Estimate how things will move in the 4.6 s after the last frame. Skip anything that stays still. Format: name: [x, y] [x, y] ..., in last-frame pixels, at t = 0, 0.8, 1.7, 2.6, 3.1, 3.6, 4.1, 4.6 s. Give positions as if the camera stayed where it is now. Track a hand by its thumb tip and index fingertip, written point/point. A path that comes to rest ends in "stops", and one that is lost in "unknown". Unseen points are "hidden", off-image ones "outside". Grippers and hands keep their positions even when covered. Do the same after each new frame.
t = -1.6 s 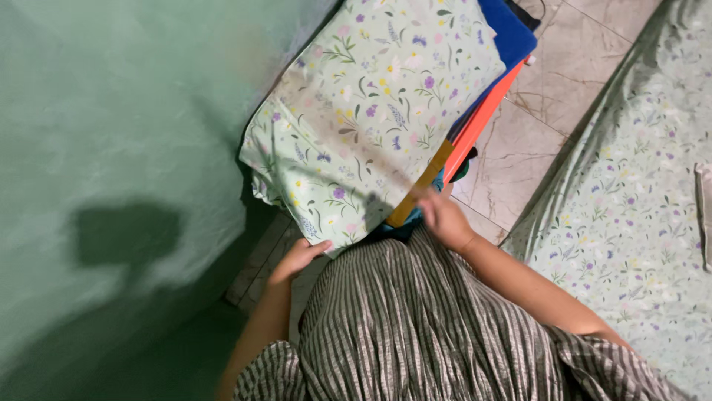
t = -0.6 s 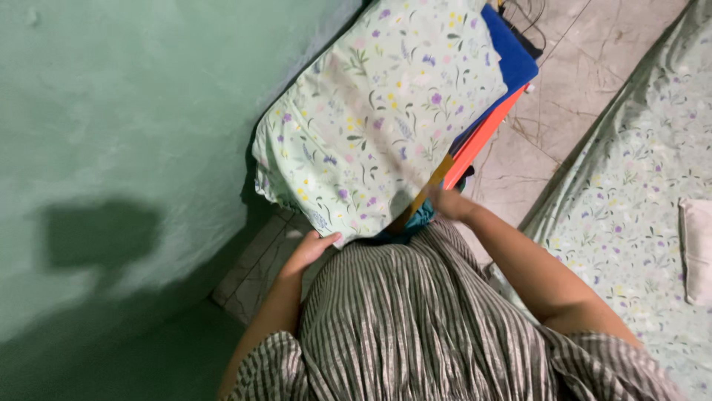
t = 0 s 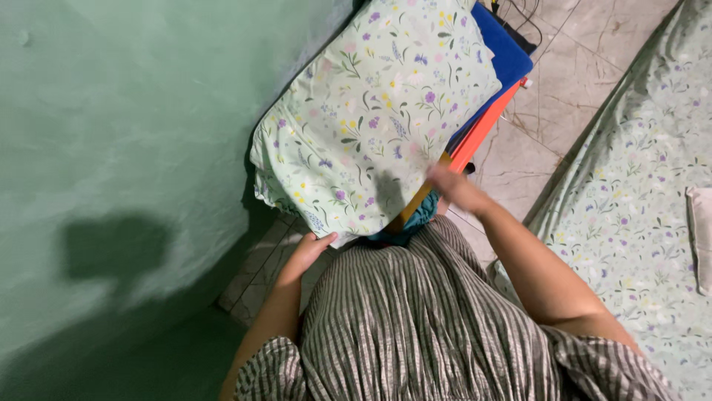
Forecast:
pale green floral pillow: [380, 117] [377, 118] [385, 119] [380, 109] [380, 109] [381, 90] [401, 98] [491, 69]
brown stick broom: [400, 120] [388, 127] [438, 59] [477, 65] [464, 75] [472, 145] [479, 152] [491, 122]
left hand: [335, 234]/[337, 231] [325, 225]/[327, 222] [324, 248]/[322, 247] [303, 222]/[302, 216] [288, 171]/[278, 161] [304, 109]/[272, 91] [349, 117]/[333, 111] [470, 190]/[461, 186]
right hand: [440, 174]/[435, 178] [446, 175]/[443, 182] [463, 131]/[456, 143] [446, 141]/[443, 146] [451, 151]/[452, 154] [456, 174]/[452, 184] [463, 190]/[456, 196] [465, 129]/[448, 121]

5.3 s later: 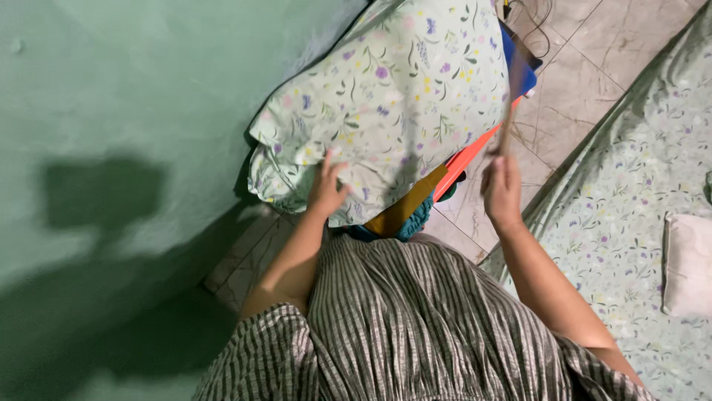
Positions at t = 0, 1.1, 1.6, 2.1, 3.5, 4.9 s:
pale green floral pillow: [395, 111] [390, 107] [392, 104] [391, 110] [389, 103] [465, 93]
brown stick broom: [514, 95] [575, 39] [570, 19] [416, 103] [447, 76] [498, 102]
left hand: [347, 188]/[343, 163] [315, 174]/[310, 168] [300, 179]/[298, 174] [294, 202]/[294, 203] [304, 163]/[289, 155] [440, 153]/[440, 148]
right hand: [497, 164]/[488, 164] [490, 143]/[480, 137] [517, 111]/[508, 114] [430, 161]/[431, 154] [455, 144]/[456, 155] [474, 152]/[457, 153]

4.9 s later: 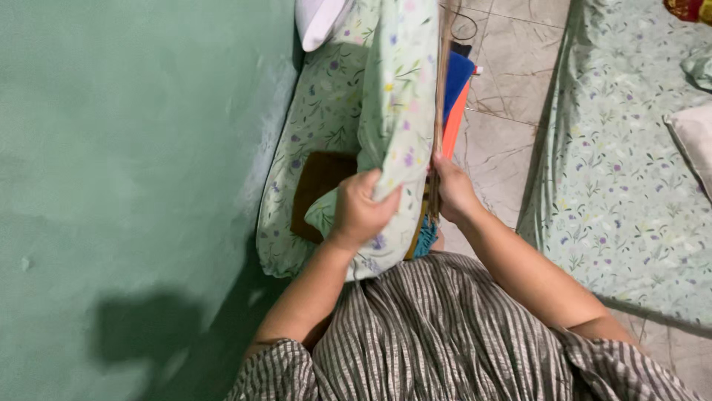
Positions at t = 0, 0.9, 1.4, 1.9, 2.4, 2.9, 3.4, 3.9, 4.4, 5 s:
pale green floral pillow: [400, 123] [355, 150] [357, 152] [357, 155] [349, 154] [353, 161] [351, 161] [347, 157] [360, 143] [352, 154]
brown stick broom: [441, 106] [464, 155] [344, 238] [364, 170] [400, 117] [374, 146] [371, 191] [460, 201] [399, 198] [368, 271]
left hand: [401, 185]/[399, 180] [354, 229]/[341, 196] [325, 231]/[297, 241] [330, 241]/[321, 239] [343, 246]/[337, 246] [360, 250]/[336, 254] [359, 253]/[348, 250] [349, 230]/[360, 235] [255, 159]/[291, 137] [345, 270]/[349, 283]
right hand: [441, 156]/[428, 164] [472, 176]/[463, 181] [410, 234]/[412, 231] [416, 188]/[416, 192] [429, 166]/[434, 170] [424, 187]/[429, 188] [425, 232]/[425, 230] [442, 249]/[442, 251] [392, 236]/[405, 224] [381, 172]/[365, 171]

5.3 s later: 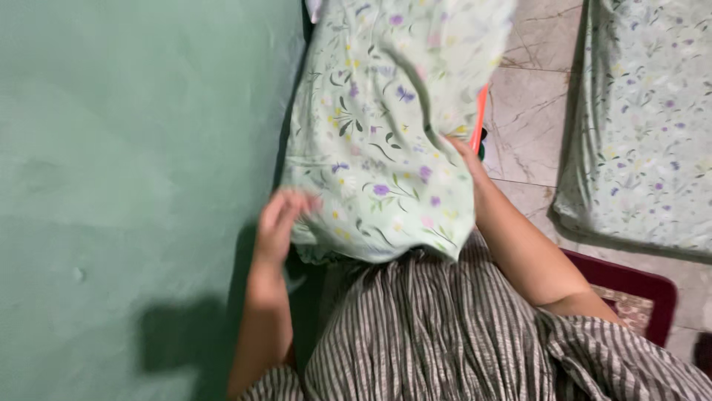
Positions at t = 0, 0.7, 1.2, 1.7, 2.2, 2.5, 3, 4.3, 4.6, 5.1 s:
pale green floral pillow: [395, 117] [392, 120] [399, 149] [344, 172] [359, 162] [371, 176] [385, 145] [371, 129] [380, 137] [384, 129]
left hand: [302, 210]/[307, 210] [306, 184]/[300, 186] [224, 150]/[225, 109] [263, 159]/[228, 130] [307, 127]/[279, 125] [335, 148]/[312, 142] [236, 144]/[223, 128] [319, 191]/[295, 190] [306, 202]/[291, 194] [302, 187]/[287, 175]
right hand: [436, 140]/[416, 144] [434, 170]/[430, 161] [616, 31]/outside [431, 183]/[467, 123] [415, 157]/[429, 138] [425, 163]/[431, 149] [541, 87]/[541, 77] [418, 178]/[425, 171] [456, 168]/[458, 167] [488, 155]/[480, 154]

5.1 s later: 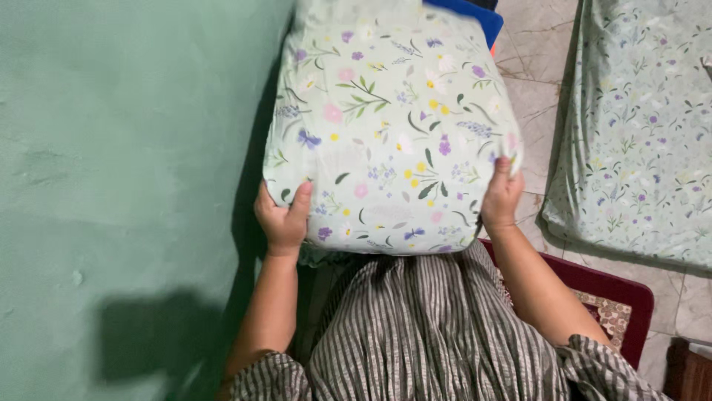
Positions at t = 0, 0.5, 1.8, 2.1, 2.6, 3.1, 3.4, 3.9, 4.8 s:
pale green floral pillow: [392, 128] [391, 149] [375, 140] [383, 145] [391, 136] [386, 140] stops
brown stick broom: hidden hidden [457, 170] [432, 166] [372, 155] [397, 119] [411, 103] [364, 140] [438, 108]
left hand: [305, 186]/[289, 172] [316, 214]/[307, 209] [386, 235]/[372, 204] [391, 250]/[388, 210] [343, 210]/[300, 190] [333, 218]/[294, 208] [333, 218]/[295, 206] [324, 224]/[293, 215] [336, 222]/[310, 199]
right hand: [494, 159]/[484, 156] [469, 180]/[465, 183] [412, 231]/[420, 217] [473, 199]/[474, 195] [428, 209]/[427, 204] [441, 172]/[445, 177] [454, 154]/[457, 163] [423, 194]/[429, 198] [450, 182]/[450, 180]

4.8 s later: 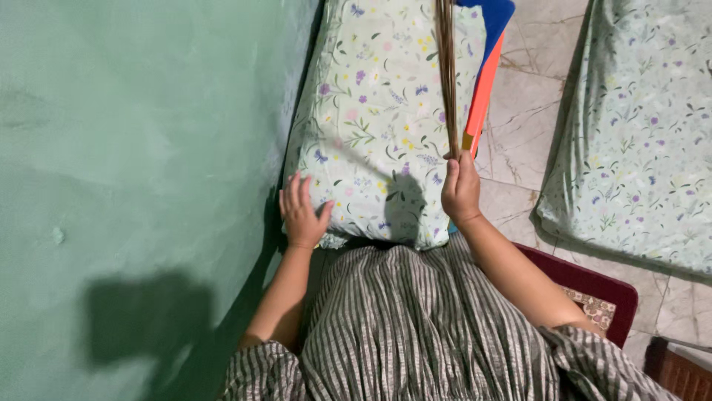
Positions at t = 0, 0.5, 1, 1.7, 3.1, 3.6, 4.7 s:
brown stick broom: [448, 78] [458, 93] [493, 129] [473, 134] [430, 108] [403, 129] [365, 212]
left hand: [333, 202]/[307, 176] [367, 188]/[341, 149] [366, 186]/[340, 147] [366, 187]/[340, 148] [308, 217]/[293, 212] [294, 218]/[287, 218] [295, 217]/[289, 218]
right hand: [452, 166]/[451, 164] [462, 158]/[456, 167] [472, 160]/[465, 166] [458, 174]/[449, 181] [446, 173]/[450, 181] [438, 187]/[444, 190] [435, 214]/[437, 210]

